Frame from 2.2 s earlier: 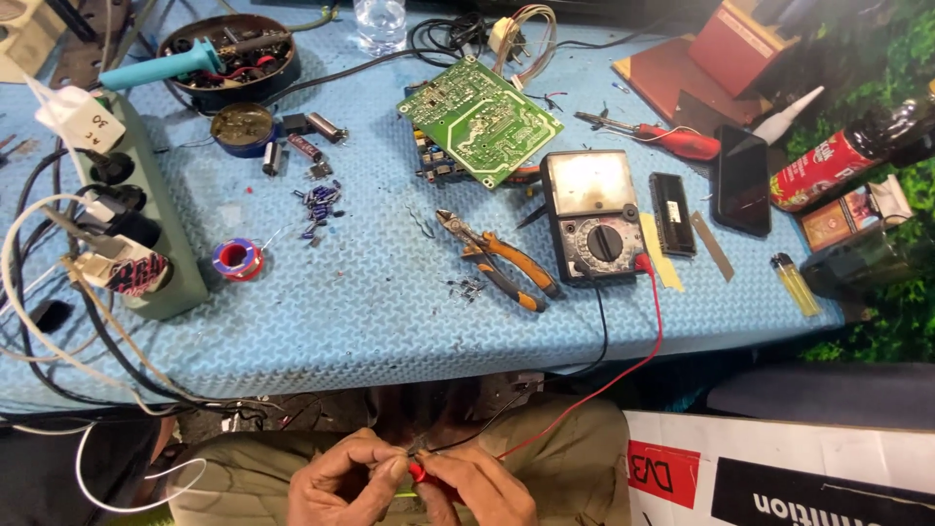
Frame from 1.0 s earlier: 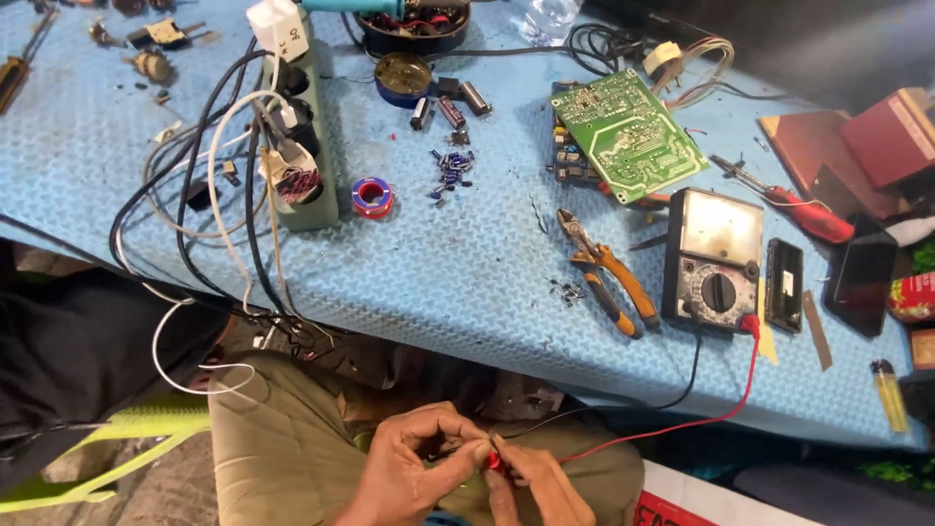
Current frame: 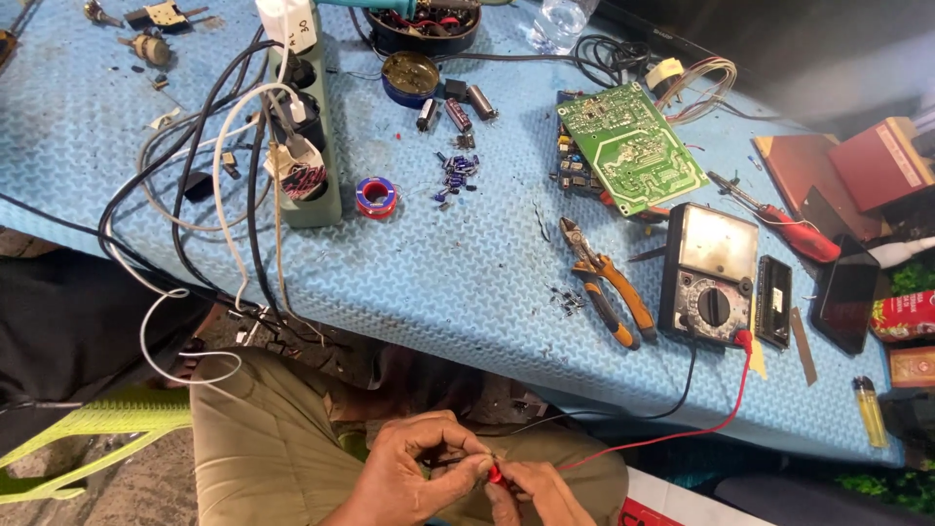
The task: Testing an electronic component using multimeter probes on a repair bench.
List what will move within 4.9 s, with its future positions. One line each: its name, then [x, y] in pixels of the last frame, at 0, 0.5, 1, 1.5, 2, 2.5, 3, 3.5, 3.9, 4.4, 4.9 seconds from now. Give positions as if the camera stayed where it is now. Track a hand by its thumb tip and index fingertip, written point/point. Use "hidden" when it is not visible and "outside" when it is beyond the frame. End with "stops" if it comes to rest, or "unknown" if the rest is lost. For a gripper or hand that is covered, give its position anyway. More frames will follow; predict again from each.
red multimeter probe: [497, 476] [499, 485] [540, 444] [528, 307] [521, 302] [527, 301] stops
black multimeter probe: [441, 463] [445, 468] [436, 416] [409, 242] [406, 229] [406, 230] [408, 233] [409, 233] [409, 232] [420, 245] [403, 223]
left hand: [491, 458]/[488, 458] [496, 466]/[489, 469] [483, 413]/[483, 402] [440, 231]/[442, 229] [422, 223]/[425, 211] [424, 222]/[428, 214] [427, 224]/[431, 217] [428, 225]/[433, 219] [426, 225]/[433, 220] [448, 242]/[448, 235] [428, 222]/[425, 210]
right hand: [495, 479]/[493, 461] [500, 491]/[495, 472] [535, 452]/[548, 422] [532, 316]/[524, 291] [522, 299]/[497, 285] [525, 294]/[502, 278] [526, 294]/[507, 281] stops

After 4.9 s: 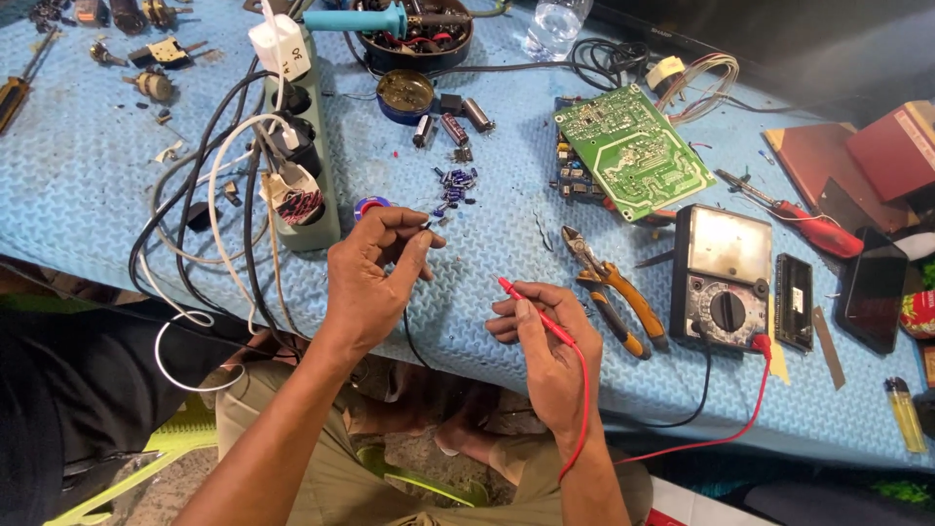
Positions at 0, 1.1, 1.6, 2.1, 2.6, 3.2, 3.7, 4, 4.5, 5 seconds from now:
red multimeter probe: [530, 308] [600, 327] [608, 328] [603, 315] [627, 321] [641, 333] [643, 343] [637, 339] [651, 348] [644, 346]
black multimeter probe: [402, 240] [413, 251] [413, 253] [417, 255] [505, 285] [552, 310] [454, 302] [436, 310] [551, 322] [558, 328]
left hand: [427, 237]/[423, 225] [434, 242]/[437, 234] [436, 245]/[439, 236] [443, 245]/[453, 233] [530, 283]/[548, 270] [574, 312]/[579, 305] [471, 289]/[477, 276] [446, 295]/[449, 283] [575, 327]/[581, 316] [581, 332]/[587, 324]
right hand: [523, 307]/[514, 292] [598, 328]/[593, 310] [589, 321]/[592, 309] [587, 308]/[592, 297] [598, 311]/[614, 294] [605, 320]/[627, 305] [615, 323]/[633, 309] [604, 325]/[623, 311] [615, 336]/[638, 319] [611, 336]/[628, 321]

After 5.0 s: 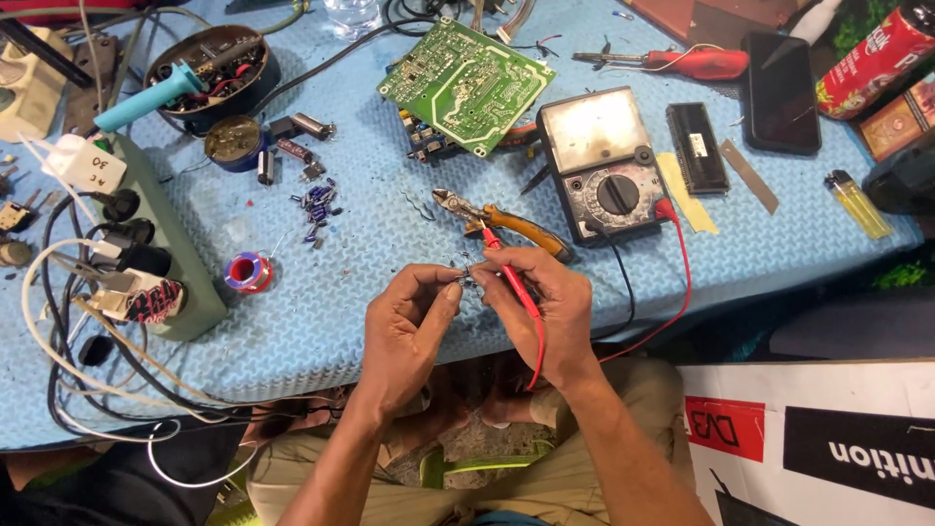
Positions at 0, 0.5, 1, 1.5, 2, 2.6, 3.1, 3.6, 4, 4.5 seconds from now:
red multimeter probe: [511, 273] [507, 274] [503, 279] [489, 292] [487, 293] [497, 271] [511, 275] [512, 277] [511, 285] [509, 291]
black multimeter probe: [431, 294] [428, 291] [409, 291] [406, 292] [406, 292] [414, 296] [422, 296] [421, 302] stops
tiny black electronic component: [469, 273] [465, 272] [452, 274] [439, 276] [439, 275] [453, 281] [459, 278] [462, 280] stops
left hand: [454, 287]/[460, 276] [453, 286]/[456, 278] [427, 275]/[437, 276] [424, 273]/[434, 273] [423, 278]/[431, 275] [436, 283]/[441, 282] [448, 290]/[456, 288] [448, 293]/[452, 283] [456, 299]/[461, 284] [460, 300]/[461, 288]
right hand: [478, 278]/[484, 257] [476, 277]/[481, 256] [486, 275]/[476, 256] [459, 295]/[454, 278] [457, 294]/[450, 279] [463, 287]/[458, 271] [474, 295]/[474, 285] [468, 297]/[473, 275] [475, 290]/[470, 281] [471, 290]/[471, 282]

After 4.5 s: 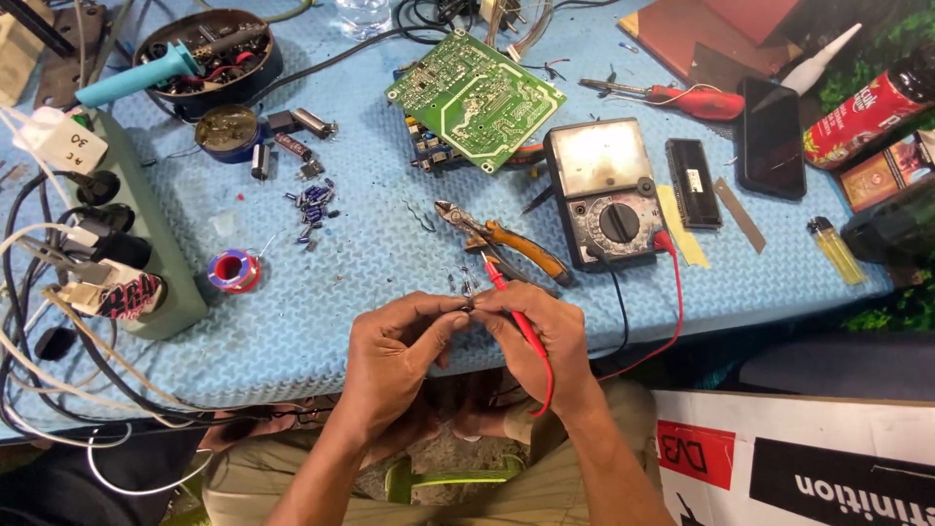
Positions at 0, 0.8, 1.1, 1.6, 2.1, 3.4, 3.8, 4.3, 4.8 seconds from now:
red multimeter probe: [516, 313] [510, 324] [507, 325] [512, 324] [547, 300] [494, 302] [510, 303] stops
black multimeter probe: [430, 321] [409, 311] [412, 311] [415, 308] [418, 303] [396, 302] [410, 308] [417, 311] [420, 312]
tiny black electronic component: [469, 304] [450, 298] [453, 296] [453, 293] hidden hidden [455, 297] stops
left hand: [464, 318]/[466, 306] [433, 293]/[441, 288] [433, 294]/[443, 290] [434, 294]/[442, 291] [437, 285]/[442, 283] [427, 290]/[426, 278] [444, 300]/[444, 282] [449, 302]/[452, 292] [449, 304]/[454, 294]
right hand: [477, 309]/[478, 301] [484, 319]/[476, 298] [476, 316]/[470, 303] [477, 313]/[472, 303] [526, 290]/[504, 266] [458, 292]/[451, 278] [465, 297]/[467, 277] stops

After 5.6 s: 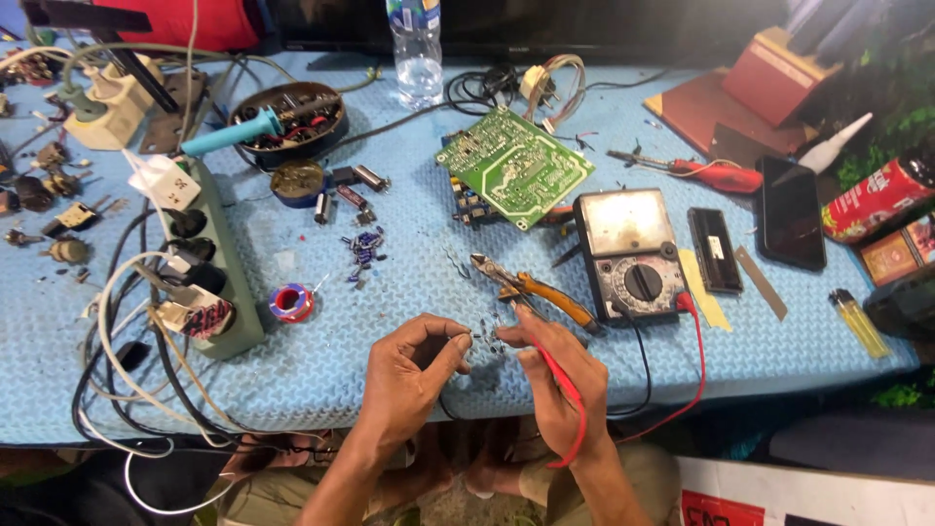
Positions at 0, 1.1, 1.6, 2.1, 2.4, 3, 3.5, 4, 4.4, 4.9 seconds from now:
red multimeter probe: [551, 361] [528, 375] [530, 377] [530, 375] [531, 374] [535, 377] [554, 369] [537, 377] [559, 379] [538, 375]
black multimeter probe: [437, 348] [441, 353] [440, 355] [439, 355] [439, 355] [441, 356] [433, 353] [450, 369] stops
tiny black electronic component: hidden [479, 339] [478, 342] [477, 344] [479, 341] [480, 342] [486, 352] [493, 363] [501, 357] [495, 365]
left hand: [466, 339]/[468, 339] [466, 342]/[467, 344] [468, 346]/[469, 348] [469, 348]/[471, 349] [468, 346]/[469, 349] [469, 349]/[470, 350] [463, 345]/[465, 349] [488, 362]/[489, 367] [489, 363]/[491, 361] [489, 371]/[493, 363]
right hand: [526, 351]/[516, 314] [489, 361]/[491, 355] [491, 366]/[489, 358] [493, 365]/[491, 357] [493, 362]/[492, 354] [498, 361]/[493, 357] [521, 353]/[511, 342] [498, 369]/[496, 359] [514, 376]/[518, 371] [499, 376]/[501, 366]

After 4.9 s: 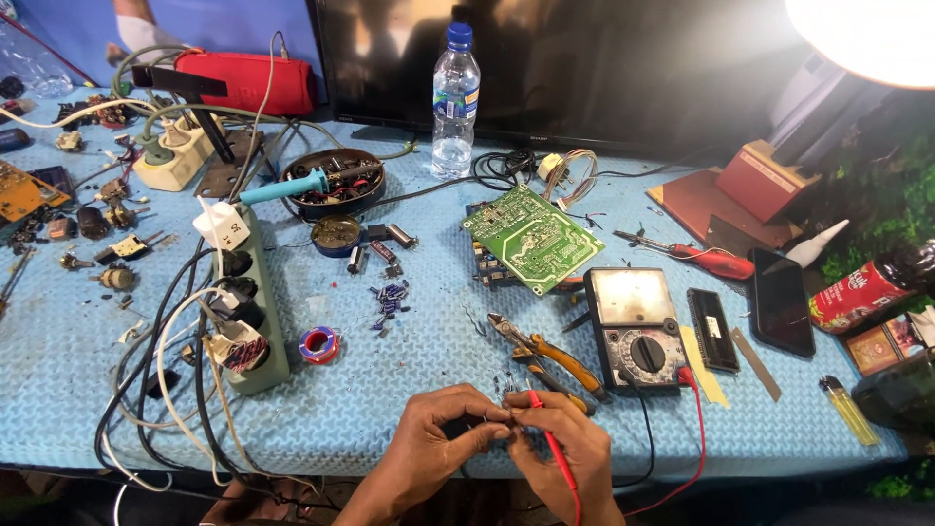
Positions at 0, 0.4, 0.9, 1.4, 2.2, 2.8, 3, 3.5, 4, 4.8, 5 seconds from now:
black multimeter probe: [466, 425] [466, 427] [477, 435] [459, 413] [463, 410] [463, 413] [464, 414] [451, 403] stops
tiny black electronic component: [510, 421] [509, 420] [516, 423] [501, 398] [499, 401] [499, 404] [500, 404] [492, 395] stops
left hand: [505, 426]/[509, 418] [508, 430]/[510, 418] [515, 434]/[512, 424] [499, 409]/[497, 401] [499, 415]/[500, 405] [501, 416]/[503, 409] [499, 414]/[501, 411] [485, 393]/[487, 403] [483, 390]/[488, 393] [487, 396]/[492, 399] [488, 396]/[493, 399]
right hand: [511, 432]/[515, 422] [501, 433]/[510, 424] [499, 426]/[508, 422] [505, 417]/[507, 407] [509, 414]/[507, 403] [506, 413]/[506, 403] [506, 412]/[506, 404] [526, 415]/[514, 390] [511, 425]/[507, 408] [502, 422]/[502, 410] [503, 422]/[503, 410]

